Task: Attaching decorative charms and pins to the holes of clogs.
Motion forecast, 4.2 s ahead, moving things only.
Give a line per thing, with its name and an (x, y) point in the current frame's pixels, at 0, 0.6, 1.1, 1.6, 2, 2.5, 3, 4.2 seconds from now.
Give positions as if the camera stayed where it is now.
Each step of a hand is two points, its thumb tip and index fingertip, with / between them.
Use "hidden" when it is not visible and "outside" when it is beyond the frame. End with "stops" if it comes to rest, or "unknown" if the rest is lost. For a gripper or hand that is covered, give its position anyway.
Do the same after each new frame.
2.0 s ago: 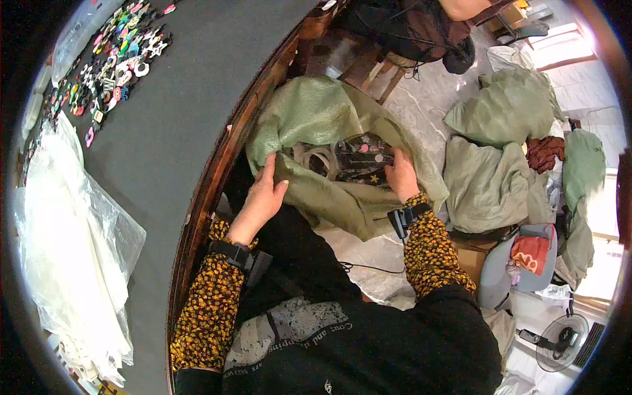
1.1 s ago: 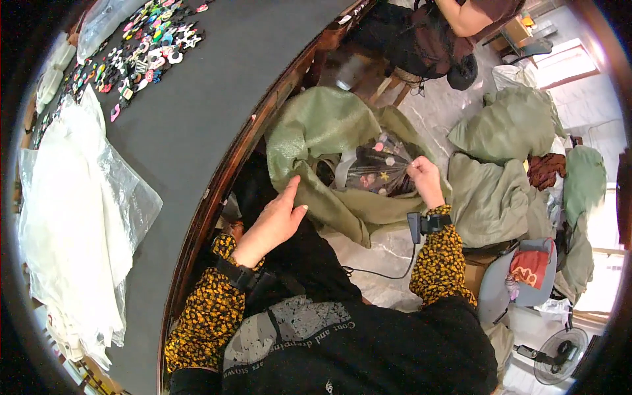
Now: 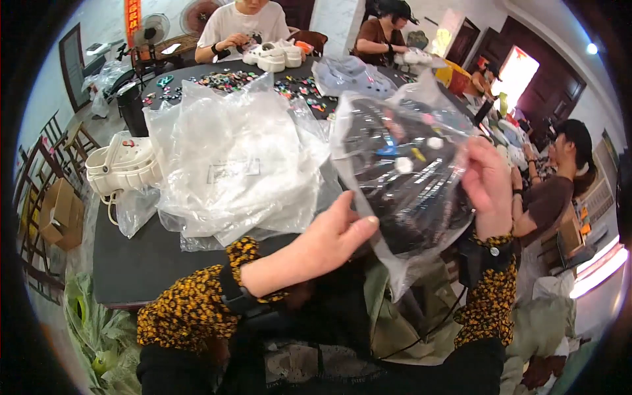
pair of black clogs with charms: (407, 173) (282, 160) stops
clear plastic slipper bag: (405, 176) (287, 163) (297, 167) (304, 165) (302, 166) stops
left hand: (371, 221)/(354, 196) (242, 182)/(239, 166) (296, 258)/(275, 248) (306, 264)/(288, 246) (291, 244)/(285, 241) (291, 245)/(288, 242) (289, 249)/(283, 247) (279, 261)/(271, 259)
right hand: (470, 142)/(467, 136) (333, 105)/(325, 102) (333, 217)/(332, 204) (323, 222)/(321, 208) (323, 221)/(320, 209) (330, 225)/(328, 213) (339, 216)/(336, 205) (397, 160)/(400, 155)

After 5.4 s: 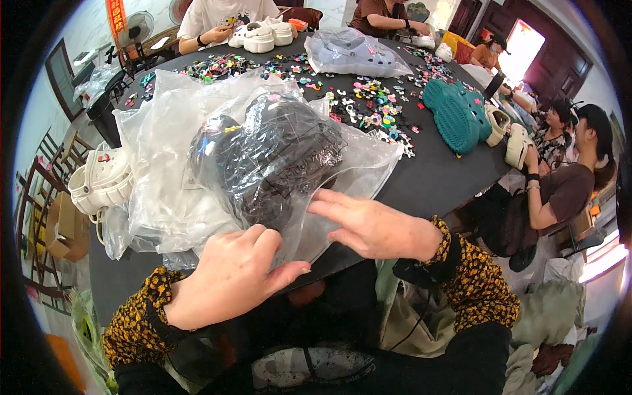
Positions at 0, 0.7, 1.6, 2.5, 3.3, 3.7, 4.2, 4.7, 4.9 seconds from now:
pair of black clogs with charms: (267, 158) (267, 158) (267, 158) (267, 158) (264, 164) (285, 174) (293, 187) (296, 184) (303, 186)
clear plastic slipper bag: (288, 173) (288, 170) (264, 160) (254, 166) (269, 181) (298, 188) (311, 196) (314, 193) (321, 194)
left hand: (296, 269)/(271, 250) (275, 247)/(263, 248) (233, 216)/(228, 221) (235, 218)/(230, 224) (269, 267)/(264, 263) (218, 179)/(214, 179) (228, 144)/(217, 157) (230, 141)/(227, 171) (226, 140)/(222, 166)
right hand: (333, 238)/(315, 214) (321, 240)/(296, 207) (297, 207)/(272, 188) (294, 239)/(282, 226) (287, 201)/(286, 181) (325, 203)/(326, 196) (345, 206)/(353, 174) (353, 199)/(351, 181) (372, 191)/(369, 173)

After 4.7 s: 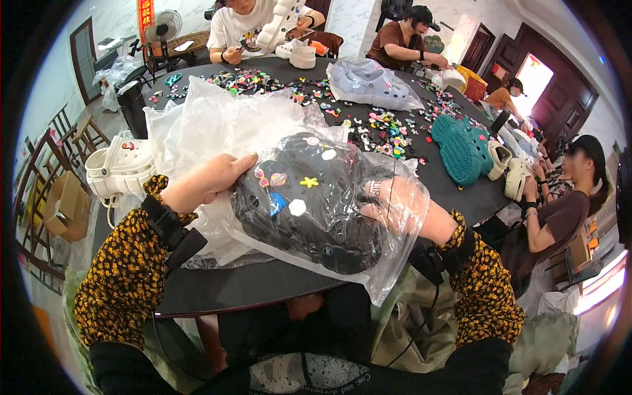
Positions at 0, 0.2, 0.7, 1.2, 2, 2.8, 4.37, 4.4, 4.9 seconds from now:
pair of black clogs with charms: (311, 200) (317, 203) (350, 198) (365, 193) (394, 186) (404, 186) stops
clear plastic slipper bag: (329, 209) (334, 211) (335, 192) (344, 184) (266, 164) (274, 158) (279, 142) (278, 142) (261, 178)
left hand: (256, 153)/(248, 180) (252, 151)/(245, 175) (229, 102)/(222, 111) (249, 96)/(247, 124) (185, 64)/(189, 74) (192, 151)/(188, 158) (201, 23)/(209, 18) (197, 26)/(204, 20) (233, 134)/(240, 97)
right hand: (364, 218)/(363, 202) (381, 212)/(380, 196) (417, 230)/(424, 219) (433, 237)/(432, 217) (436, 212)/(447, 209) (434, 200)/(441, 200) (436, 202)/(443, 204) stops

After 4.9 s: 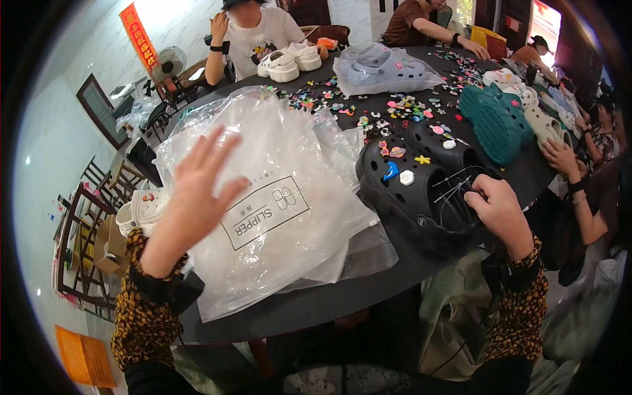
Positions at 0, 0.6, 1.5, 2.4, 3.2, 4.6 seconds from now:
pair of black clogs with charms: (432, 186) (428, 183) (427, 185) (427, 184) (406, 191) (406, 191)
clear plastic slipper bag: (267, 207) (262, 184) (264, 173) (258, 178) (234, 145) (242, 165)
stack of white plastic bags: (291, 217) (291, 217) (291, 217) (275, 207) (245, 197) (216, 220)
left hand: (228, 172)/(224, 133) (271, 192)/(263, 166) (311, 247)/(319, 213) (303, 231)/(309, 203) (249, 174)/(256, 164) (303, 209)/(313, 199)
right hand: (469, 194)/(477, 195) (468, 195)/(478, 197) (464, 210)/(466, 204) (461, 236)/(470, 216) (435, 242)/(432, 209) (297, 191)/(296, 187)

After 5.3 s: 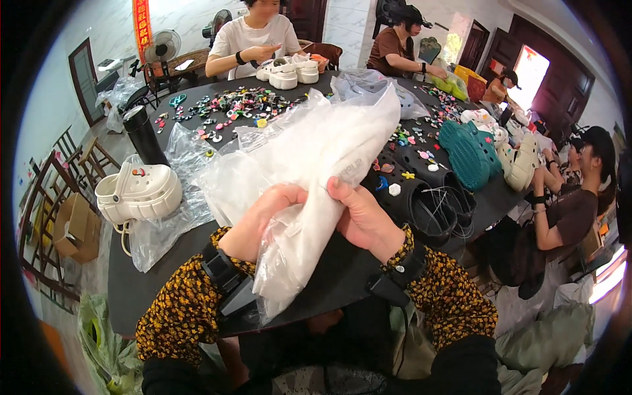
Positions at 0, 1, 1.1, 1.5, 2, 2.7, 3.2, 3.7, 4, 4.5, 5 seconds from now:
stack of white plastic bags: (306, 183) (307, 152) (301, 149) (297, 146) (297, 157) (472, 147) (498, 121) (506, 139) (493, 130) (526, 116) (521, 125)
left hand: (303, 231)/(308, 204) (328, 180)/(316, 158) (304, 165)/(306, 158) (243, 144)/(259, 137) (233, 129)/(280, 130) (279, 142)/(305, 148) (427, 122)/(420, 131) (442, 107)/(450, 121) (443, 101)/(435, 102) (488, 108)/(479, 104) (423, 184)/(423, 166)
right hand: (332, 179)/(315, 176) (315, 192)/(315, 173) (305, 197)/(306, 168) (311, 166)/(338, 102) (342, 212)/(304, 144) (453, 165)/(439, 144) (482, 172)/(470, 143) (481, 176)/(454, 149) (481, 168)/(473, 145) (476, 180)/(502, 124) (516, 158)/(524, 137)

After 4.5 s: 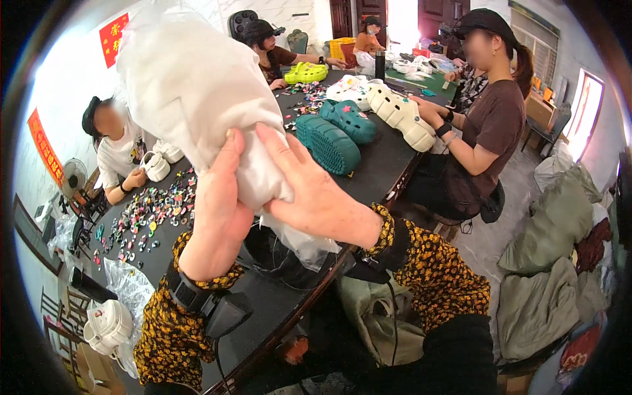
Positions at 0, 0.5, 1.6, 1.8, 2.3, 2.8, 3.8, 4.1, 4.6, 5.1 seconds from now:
pair of black clogs with charms: (275, 257) (275, 257) (275, 257) (275, 257) (244, 234) (217, 250) (177, 304) (177, 301) (178, 297) (184, 282)
stack of white plastic bags: (222, 133) (330, 88) (387, 118) (385, 119) (366, 127) stops
left hand: (232, 132)/(240, 125) (233, 237)/(232, 217) (210, 292)/(211, 280) (222, 286)/(221, 267) (297, 294)/(285, 266) (251, 292)/(242, 281) (146, 331)/(145, 318) (179, 314)/(164, 312) (163, 313)/(160, 309) (150, 288)/(159, 271)
right hand: (274, 204)/(267, 127) (363, 118)/(361, 89) (406, 138)/(413, 118) (402, 130)/(404, 109) (318, 203)/(320, 190) (305, 207)/(301, 203) (195, 251)/(198, 257) (191, 180)/(186, 188) (226, 188)/(221, 193) (233, 189)/(228, 195)

